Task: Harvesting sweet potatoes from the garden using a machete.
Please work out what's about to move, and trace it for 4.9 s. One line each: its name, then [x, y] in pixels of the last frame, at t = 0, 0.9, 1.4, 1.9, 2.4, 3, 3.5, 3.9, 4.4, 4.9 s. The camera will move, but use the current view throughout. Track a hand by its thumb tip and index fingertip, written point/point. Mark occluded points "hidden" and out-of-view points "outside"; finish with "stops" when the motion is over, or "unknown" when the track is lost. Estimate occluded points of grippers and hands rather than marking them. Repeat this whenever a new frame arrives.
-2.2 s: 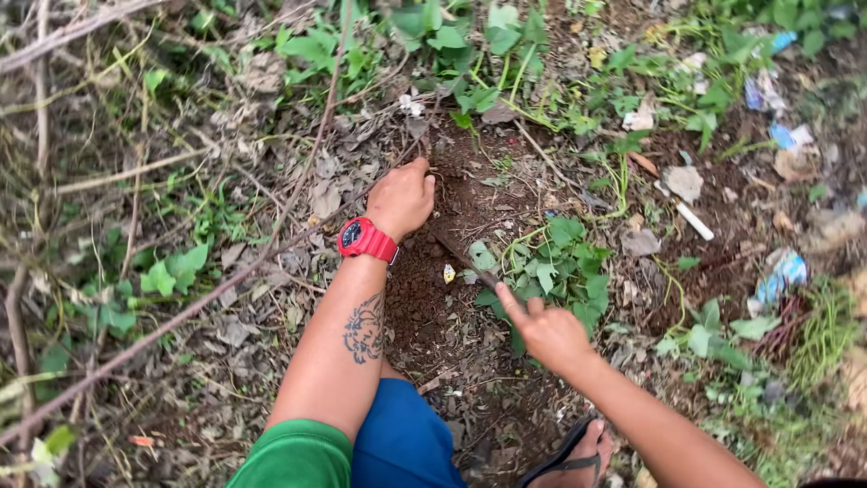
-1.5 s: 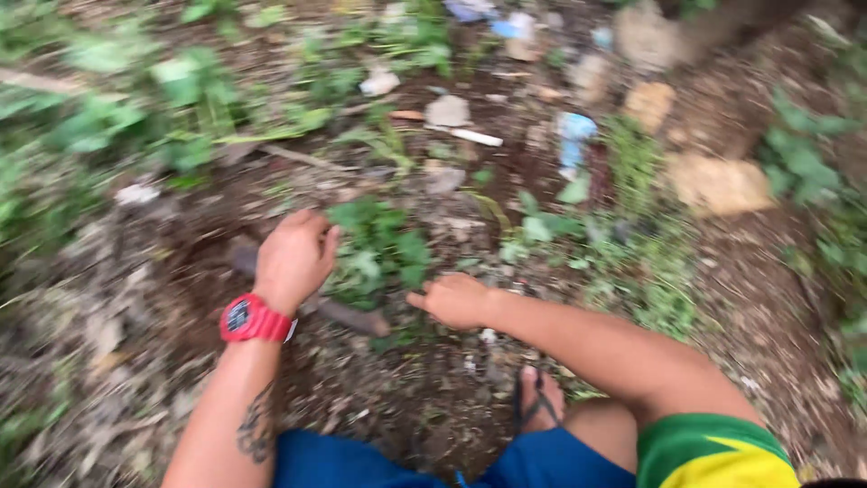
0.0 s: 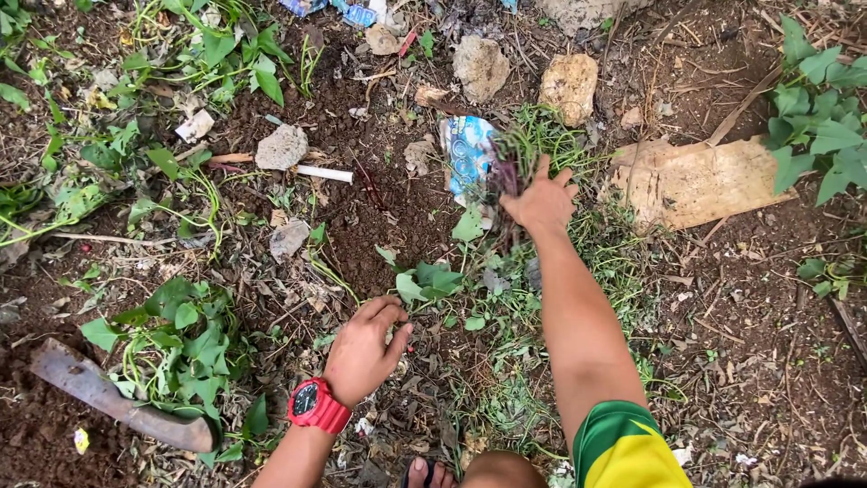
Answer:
bundle of purple stems: [505, 183] [550, 267] [386, 356] [357, 344] [368, 360] [372, 381] [372, 410] [380, 412] [356, 455] outside
bundle of green stems: [545, 141] [571, 219] [399, 318] [421, 368] stops
left hand: [407, 327]/[402, 320] [511, 252]/[496, 232] [408, 284]/[418, 284] [423, 282]/[428, 286] [417, 294]/[403, 287] [420, 301]/[418, 284] [413, 300]/[412, 283] [424, 295]/[411, 295] [388, 294]/[390, 288] [348, 289]/[354, 289]
right hand: [503, 205]/[552, 157] [536, 237]/[562, 186] [410, 325]/[439, 269] [429, 309]/[460, 270] [474, 262]/[481, 286] [430, 308]/[446, 301] [443, 299]/[455, 298] [431, 298]/[447, 294] [435, 295]/[451, 294] [439, 301]/[455, 295]

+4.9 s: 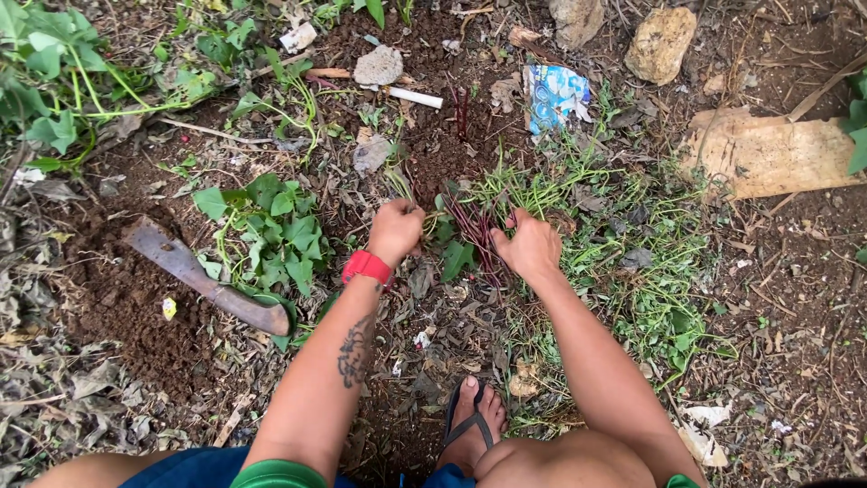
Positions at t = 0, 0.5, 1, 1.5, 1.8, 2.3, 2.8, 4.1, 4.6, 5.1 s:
small bunch of dark red stem cuttings: hidden [417, 204] [469, 210] [469, 205] [477, 200] [484, 207] [497, 203] [509, 203] [506, 183] [466, 179]
left hand: [416, 209]/[419, 212] [405, 210]/[410, 203] [460, 206]/[465, 213] [463, 188]/[472, 191] [462, 198]/[472, 186] [465, 206]/[472, 209] [480, 250]/[486, 226] [501, 259]/[504, 240] [496, 223]/[496, 207] [465, 216]/[469, 215]
right hand: [497, 233]/[513, 229] [497, 220]/[511, 206] [477, 191]/[482, 204] [472, 197]/[477, 205] [475, 212]/[478, 213] [485, 209]/[485, 213] [493, 199]/[498, 205] [507, 173]/[513, 175] [490, 185]/[488, 181] [452, 191]/[447, 165]

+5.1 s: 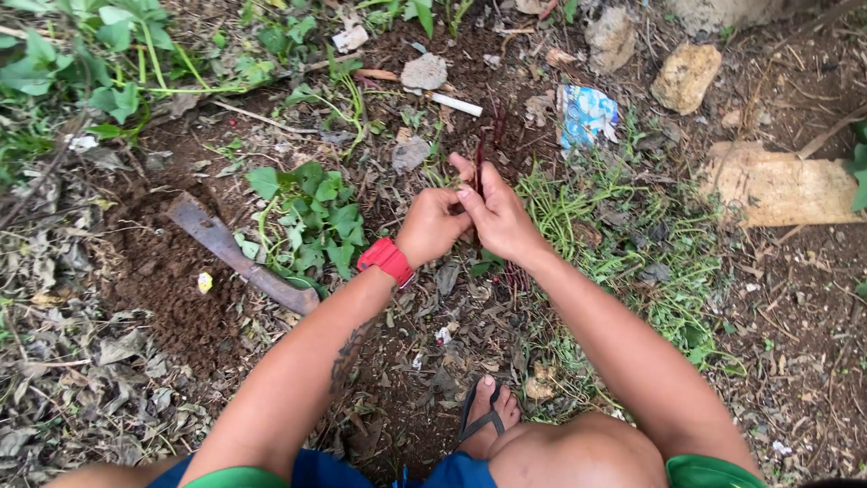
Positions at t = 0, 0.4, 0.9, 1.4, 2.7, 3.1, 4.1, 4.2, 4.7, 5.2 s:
machete: [241, 262] [241, 262] [253, 245] [227, 200] [209, 238] [209, 218] [216, 248] [218, 250] [206, 227] [198, 235]
small bunch of dark red stem cuttings: [477, 179] [248, 143] [139, 173] [178, 169] [194, 175] [176, 163] [203, 156] [215, 154] [181, 156] [219, 160]
left hand: [472, 215]/[475, 214] [256, 164]/[253, 156] [162, 188]/[162, 192] [187, 178]/[177, 169] [187, 167]/[174, 163] [186, 172]/[176, 165] [213, 176]/[210, 164] [217, 180]/[217, 169] [193, 175]/[186, 162] [226, 178]/[219, 165]
right hand: [465, 188]/[460, 164] [342, 208]/[346, 170] [328, 290]/[321, 252] [315, 225]/[321, 208] [291, 245]/[273, 222] [297, 236]/[289, 207] [332, 277]/[290, 249] [334, 281]/[295, 251] [301, 253]/[294, 222] [301, 263]/[273, 231]

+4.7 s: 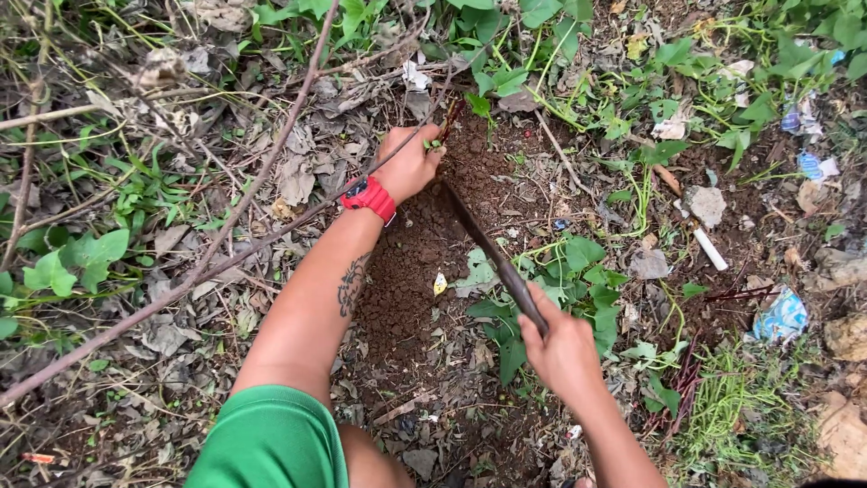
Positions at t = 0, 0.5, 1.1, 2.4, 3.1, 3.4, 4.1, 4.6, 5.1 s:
machete: [494, 258] [467, 250] [557, 280] [590, 276] [577, 263] [497, 212] [543, 277] [454, 260] [443, 256]
small bunch of dark red stem cuttings: [446, 130] [449, 141] [446, 154] [447, 154] [445, 142] [436, 141] [439, 147] [442, 138] [447, 147]
left hand: [442, 154]/[442, 136] [443, 161]/[443, 143] [441, 171]/[442, 155] [448, 175]/[445, 149] [447, 154]/[446, 138] [445, 156]/[446, 140] [449, 156]/[445, 141] [446, 155]/[445, 140] [454, 157]/[453, 146]
right hand: [525, 315]/[527, 278] [505, 315]/[499, 269] [571, 354]/[593, 315] [619, 358]/[638, 310] [607, 329]/[617, 286] [518, 272]/[524, 231] [588, 341]/[597, 299] [486, 313]/[489, 279] [469, 298]/[473, 269]

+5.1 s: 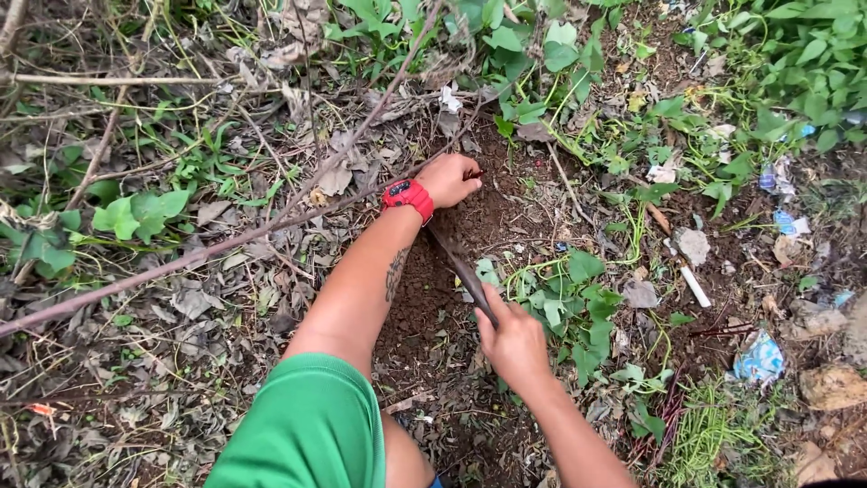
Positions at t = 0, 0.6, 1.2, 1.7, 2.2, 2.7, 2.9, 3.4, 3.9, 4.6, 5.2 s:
machete: [461, 271] [467, 274] [521, 257] [571, 295] [532, 280] [554, 248] [517, 254] [522, 231] [519, 267] [507, 306] [523, 347]
small bunch of dark red stem cuttings: [473, 174] [478, 173] [483, 172] [491, 171] [479, 163] [471, 178] stops
left hand: [478, 183]/[476, 175] [480, 180]/[478, 176] [470, 178]/[474, 169] [469, 182]/[471, 170] [463, 205]/[451, 167] [442, 214]/[445, 169] [449, 212]/[443, 164] [428, 196]/[435, 173] [433, 221]/[438, 209] [431, 243]/[433, 240] [466, 311]/[471, 305]
right hand: [481, 313]/[488, 286] [484, 318]/[489, 288] [568, 286]/[551, 257] [605, 360]/[614, 330] [557, 334]/[560, 299] [583, 301]/[588, 277] [537, 301]/[538, 277] [541, 278]/[549, 249] [542, 317]/[551, 289] [534, 392]/[542, 341] [584, 437]/[587, 385]

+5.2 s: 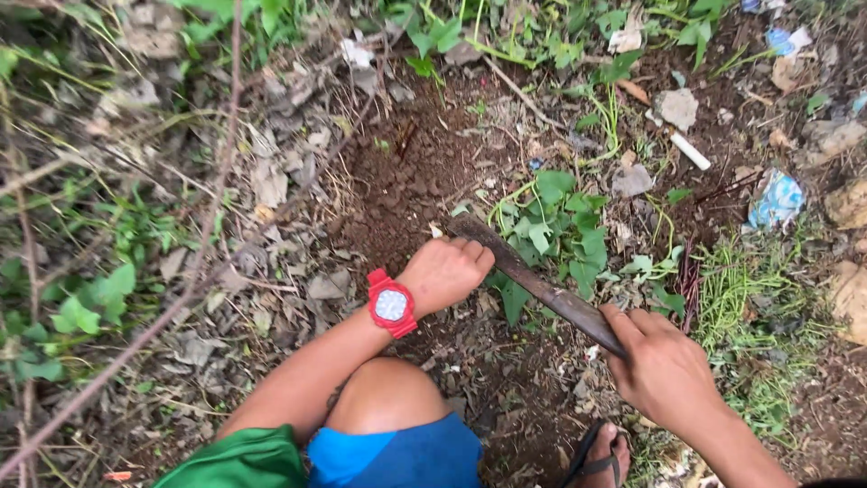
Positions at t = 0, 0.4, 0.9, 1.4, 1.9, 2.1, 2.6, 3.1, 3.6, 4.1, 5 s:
machete: [538, 286] [576, 336] [577, 360] [588, 231] [469, 376] [354, 332] [320, 394] [299, 408] [266, 413] [315, 355] [354, 348]
leafy sweet potato vine: [553, 230] [553, 230] [553, 230] [515, 245] [438, 143] stops
clump of dry leaves: hidden hidden hidden hidden hidden hidden hidden [141, 397] [141, 397] [122, 287] [71, 414]
left hand: [470, 267]/[473, 260] [471, 290]/[470, 284] [444, 361]/[433, 361] [463, 405]/[446, 398] outside outside outside outside [204, 365]/[200, 360] [164, 331]/[164, 310] [201, 351]/[159, 310]
right hand: [621, 357]/[612, 306] [675, 384]/[650, 340] [663, 409]/[630, 357] [623, 285]/[620, 265] [492, 401]/[474, 356] [406, 359]/[395, 323] [368, 421]/[360, 401] [353, 428]/[335, 400] [332, 438]/[318, 390] [374, 411]/[362, 364] [407, 403]/[400, 352]

